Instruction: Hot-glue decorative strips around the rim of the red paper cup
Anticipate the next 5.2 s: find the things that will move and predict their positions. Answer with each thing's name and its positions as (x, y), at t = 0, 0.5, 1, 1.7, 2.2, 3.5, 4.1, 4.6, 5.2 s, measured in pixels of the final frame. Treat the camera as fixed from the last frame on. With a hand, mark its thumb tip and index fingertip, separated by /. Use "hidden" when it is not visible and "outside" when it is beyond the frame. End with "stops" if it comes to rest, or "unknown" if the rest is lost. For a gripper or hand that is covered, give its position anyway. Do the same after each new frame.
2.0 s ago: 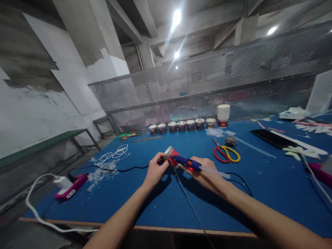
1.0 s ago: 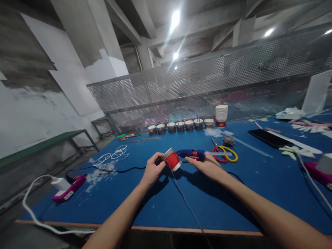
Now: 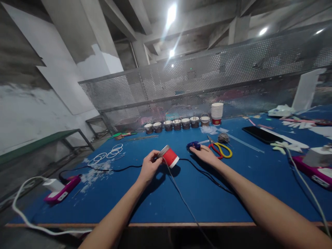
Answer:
red paper cup: (170, 157) (167, 152) (170, 153) (175, 167) (175, 168) (176, 169) (179, 171) (178, 170) (171, 161)
long gray decorative strip: (184, 199) (182, 195) (189, 200) (200, 201) (200, 201) (201, 200) (200, 200) (199, 200) (189, 195)
left hand: (162, 159)/(163, 158) (163, 156)/(163, 157) (168, 161)/(168, 163) (170, 165)/(172, 166) (169, 161)/(172, 164) (172, 164)/(171, 167) (174, 167)/(173, 172) (175, 167)/(171, 169) (163, 158)/(165, 163)
right hand: (190, 148)/(192, 154) (191, 153)/(199, 159) (172, 165)/(174, 164) (177, 159)/(177, 163) (178, 160)/(178, 163) (179, 160)/(178, 163) (180, 157)/(179, 162) (180, 159)/(178, 163) (187, 149)/(184, 152)

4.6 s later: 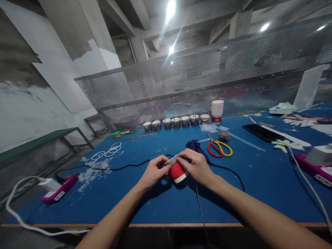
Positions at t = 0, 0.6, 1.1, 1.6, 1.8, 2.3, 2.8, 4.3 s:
red paper cup: (177, 169) (170, 160) (171, 158) (172, 160) (171, 161) (169, 158) (169, 157) (171, 161)
blue hot glue gun: (196, 147) (196, 147) (196, 147) (195, 146) (194, 147) (188, 161) (188, 166) (192, 157)
long gray decorative strip: (199, 201) (188, 195) (187, 194) (185, 194) (186, 196) stops
left hand: (175, 167)/(170, 168) (162, 157)/(163, 162) (164, 158)/(168, 159) (165, 161)/(166, 165) (165, 160)/(165, 167) (166, 160)/(166, 163) (165, 161)/(166, 166) (165, 163)/(166, 166)
right hand: (179, 158)/(177, 162) (186, 148)/(184, 151) (202, 151)/(208, 159) (193, 152)/(193, 152) (193, 151)/(194, 153) (186, 166)/(188, 169) (183, 170)/(187, 171) (185, 162)/(195, 168)

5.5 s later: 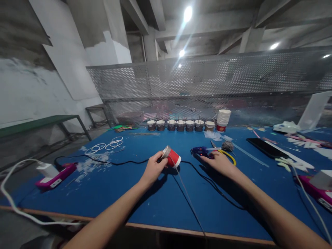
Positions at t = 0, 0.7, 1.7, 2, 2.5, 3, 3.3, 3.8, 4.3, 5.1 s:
red paper cup: (172, 157) (174, 159) (175, 164) (174, 165) (172, 163) (170, 159) (171, 165) (154, 171) (172, 155) (172, 162)
long gray decorative strip: (188, 196) (189, 204) (189, 208) (190, 209) (188, 208) (188, 195) (190, 207) (181, 215) (188, 204) (193, 197)
left hand: (167, 160)/(169, 162) (175, 165)/(175, 170) (173, 165)/(173, 172) (174, 166)/(174, 172) (168, 165)/(167, 171) (166, 160)/(165, 164) (166, 166)/(163, 170) (149, 173)/(145, 180) (168, 157)/(167, 163) (168, 160)/(171, 163)
right hand: (203, 157)/(209, 164) (177, 162)/(177, 164) (182, 165)/(180, 166) (179, 164)/(178, 167) unknown

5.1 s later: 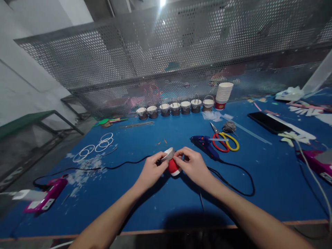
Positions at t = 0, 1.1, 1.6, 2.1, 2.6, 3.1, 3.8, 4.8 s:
blue hot glue gun: (204, 145) (204, 145) (204, 145) (204, 145) (204, 145) (204, 145) (199, 142) (206, 135)
long gray decorative strip: (201, 201) (202, 199) (203, 202) (202, 203) (202, 204) (192, 192) (186, 192) (189, 195)
left hand: (168, 162)/(171, 164) (170, 161)/(173, 165) (172, 163)/(174, 165) (172, 165)/(171, 169) (174, 166)/(172, 168) (165, 160)/(166, 161) (168, 163)/(167, 163) (172, 169)/(171, 171)
right hand: (176, 157)/(174, 160) (179, 158)/(178, 162) (177, 160)/(176, 165) (179, 159)/(177, 162) (179, 157)/(178, 161) (217, 155)/(223, 164) (197, 147)/(199, 147) (199, 139)/(203, 141)

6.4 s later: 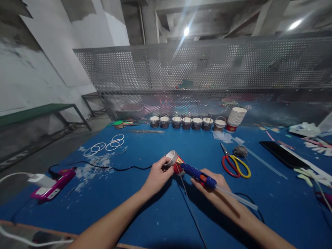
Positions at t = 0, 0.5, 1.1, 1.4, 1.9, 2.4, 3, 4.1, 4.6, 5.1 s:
red paper cup: (175, 163) (176, 163) (178, 165) (178, 166) (178, 168) (179, 168) (178, 170) (180, 167) (177, 166) (175, 162)
blue hot glue gun: (198, 176) (198, 179) (200, 181) (201, 181) (203, 180) (198, 187) (206, 177) (198, 188) (215, 153) (212, 153)
long gray decorative strip: (190, 207) (191, 210) (191, 212) (191, 213) (190, 213) (191, 213) (191, 215) (193, 216) (191, 213) (190, 211)
right hand: (193, 178)/(196, 184) (195, 181)/(195, 185) (196, 182)/(197, 185) (196, 182)/(198, 185) (198, 181)/(202, 188) (195, 187)/(198, 191) (199, 179)/(207, 188) (195, 188)/(197, 192) (209, 154)/(210, 166) unknown

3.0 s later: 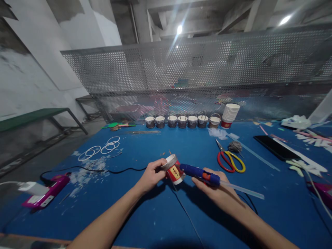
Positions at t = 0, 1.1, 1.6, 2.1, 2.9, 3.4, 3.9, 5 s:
red paper cup: (174, 169) (175, 167) (172, 165) (170, 161) (170, 161) (178, 178) (179, 180) (178, 182)
blue hot glue gun: (200, 175) (193, 186) (209, 150) (206, 150) (201, 150) stops
long gray decorative strip: (187, 213) (188, 214) (187, 211) (186, 210) (192, 215) (205, 221) (205, 223) (205, 225)
left hand: (167, 174)/(168, 174) (168, 173)/(170, 173) (165, 169)/(167, 170) (165, 166)/(166, 166) (167, 169)/(170, 171) (174, 175)/(176, 178) (175, 177)/(173, 181) (174, 174)/(170, 184)
right hand: (193, 177)/(202, 186) (190, 187)/(193, 190) (203, 151)/(205, 163) unknown

